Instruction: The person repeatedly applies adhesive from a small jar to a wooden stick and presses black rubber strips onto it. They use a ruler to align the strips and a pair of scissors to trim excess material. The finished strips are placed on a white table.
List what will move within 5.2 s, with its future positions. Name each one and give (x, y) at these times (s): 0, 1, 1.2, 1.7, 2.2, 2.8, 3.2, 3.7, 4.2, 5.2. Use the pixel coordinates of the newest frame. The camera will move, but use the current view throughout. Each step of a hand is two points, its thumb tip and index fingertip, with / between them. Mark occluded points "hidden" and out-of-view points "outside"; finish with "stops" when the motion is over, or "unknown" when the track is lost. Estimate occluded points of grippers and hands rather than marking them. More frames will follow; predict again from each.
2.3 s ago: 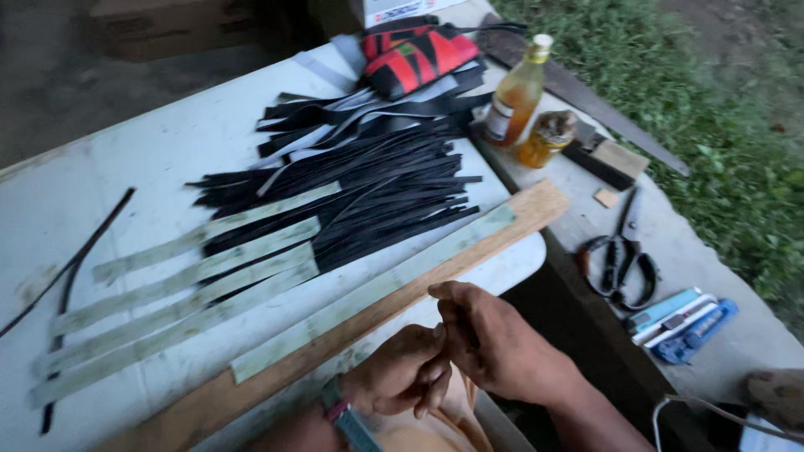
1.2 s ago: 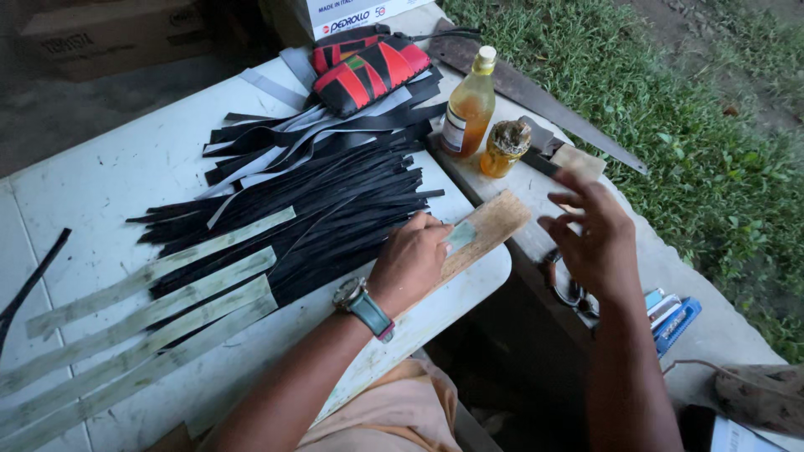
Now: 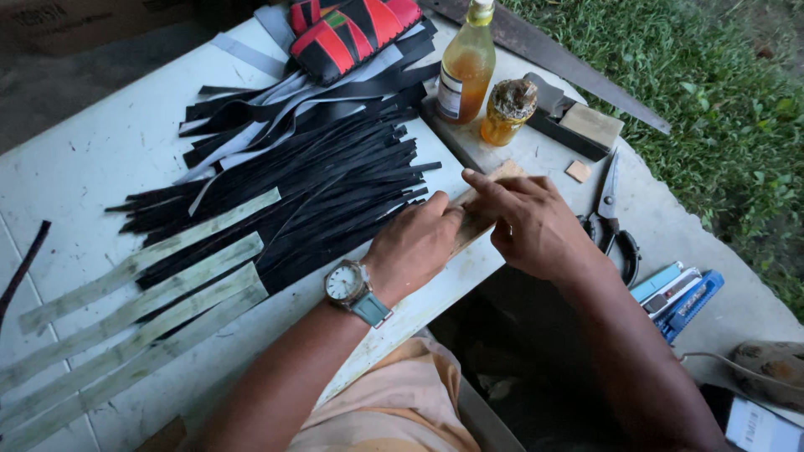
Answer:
pale green strip with a folded black edge: (460, 211) (429, 240) (423, 247) (408, 262) (404, 257) (404, 263) (435, 245) (440, 251) (427, 257) (399, 299)
left hand: (443, 229)/(449, 224) (411, 253)/(411, 255) (404, 260)/(402, 264) (389, 280)/(391, 279) (379, 289)/(389, 275) (393, 285)/(392, 268) (422, 246)/(421, 249) (417, 267)/(421, 260) (404, 275)/(401, 280) (381, 306)/(382, 304)
right hand: (504, 229)/(468, 169) (480, 265)/(438, 226) (475, 272)/(434, 230) (464, 282)/(419, 244) (500, 222)/(487, 192) (474, 230)/(465, 223) (510, 233)/(480, 195) (496, 273)/(452, 230) (479, 284)/(441, 239) (445, 310)/(409, 276)

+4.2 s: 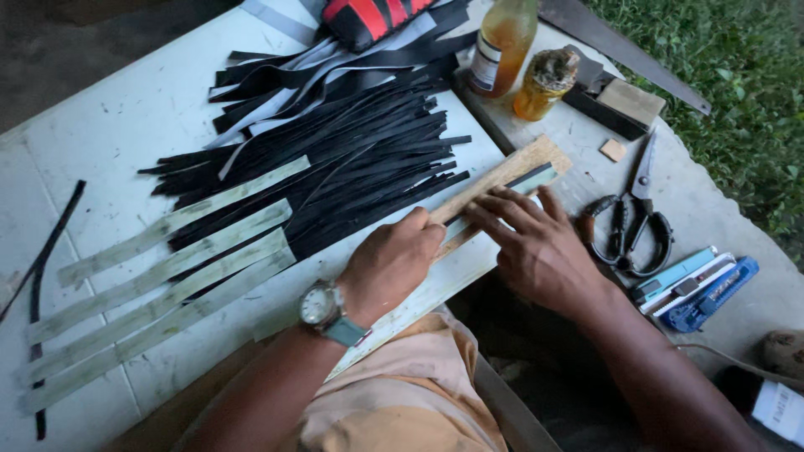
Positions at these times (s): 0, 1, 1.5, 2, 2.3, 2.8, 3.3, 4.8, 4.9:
pale green strip with a folded black edge: (452, 230) (423, 270) (410, 282) (397, 298) (382, 303) (380, 307) (357, 314) (344, 327) (344, 326)
left hand: (429, 246)/(426, 250) (405, 275)/(406, 273) (395, 298)/(395, 291) (379, 308)/(380, 308) (359, 327)/(367, 319) (362, 326)/(365, 317) (340, 332)/(345, 311) (320, 355)/(327, 344) (315, 358)/(325, 342)
right hand: (502, 259)/(468, 212) (468, 282)/(434, 247) (465, 303)/(424, 260) (445, 323)/(409, 281) (440, 323)/(402, 279) (424, 326)/(387, 286) (415, 335)/(375, 297) (391, 342)/(356, 312) (387, 344)/(356, 312)

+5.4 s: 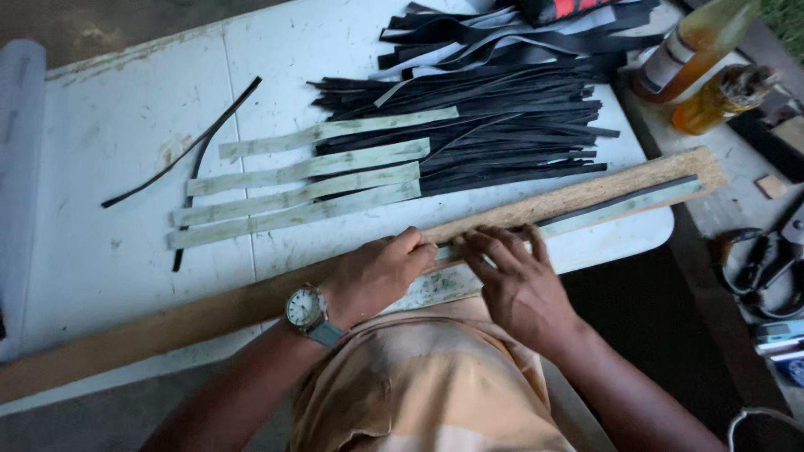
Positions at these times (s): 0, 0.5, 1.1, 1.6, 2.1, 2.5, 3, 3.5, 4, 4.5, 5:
pale green strip with a folded black edge: (457, 249) (484, 242) (505, 236) (496, 232) (495, 225) (507, 233) (513, 234) (501, 220) (515, 224) (511, 225) (503, 221)
left hand: (420, 265)/(431, 252) (404, 271)/(413, 257) (378, 282)/(386, 270) (360, 288)/(371, 275) (364, 307)/(364, 268) (358, 313)/(370, 271) (360, 310)/(373, 271) (375, 297)/(370, 272) (372, 274)/(367, 262) (382, 271)/(379, 261) (368, 276)/(364, 267)
right hand: (488, 283)/(462, 242) (469, 281)/(438, 247) (444, 285)/(410, 253) (425, 286)/(387, 258) (409, 300)/(382, 257) (464, 285)/(432, 250) (592, 252)/(558, 208) (665, 179)/(645, 160) (593, 239)/(600, 201) (432, 293)/(417, 255) (564, 233)/(559, 189)

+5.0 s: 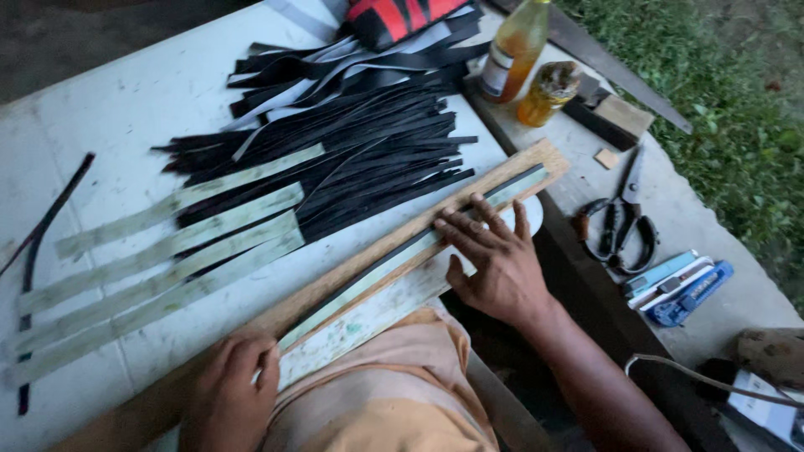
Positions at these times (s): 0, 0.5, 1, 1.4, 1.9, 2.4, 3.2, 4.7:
pale green strip with a folded black edge: (400, 256) (399, 259) (413, 246) (360, 172) (334, 144) stops
flat pale green strip: (191, 195) (191, 195) (191, 195) (191, 195) (191, 195) (191, 195) (186, 202) (341, 338)
left hand: (272, 352)/(265, 344) (262, 353)/(243, 325) (245, 303)/(244, 278) (171, 164)/(167, 139) (190, 141)/(186, 134) (205, 257)/(207, 254) (264, 237)/(243, 202) (267, 425)/(305, 368)
right hand: (452, 260)/(437, 220) (541, 196)/(534, 171) (551, 205)/(548, 190) (521, 168)/(524, 158) (466, 161)/(477, 153) (380, 184)/(360, 174) (310, 175)/(307, 164) (445, 285)/(443, 277)

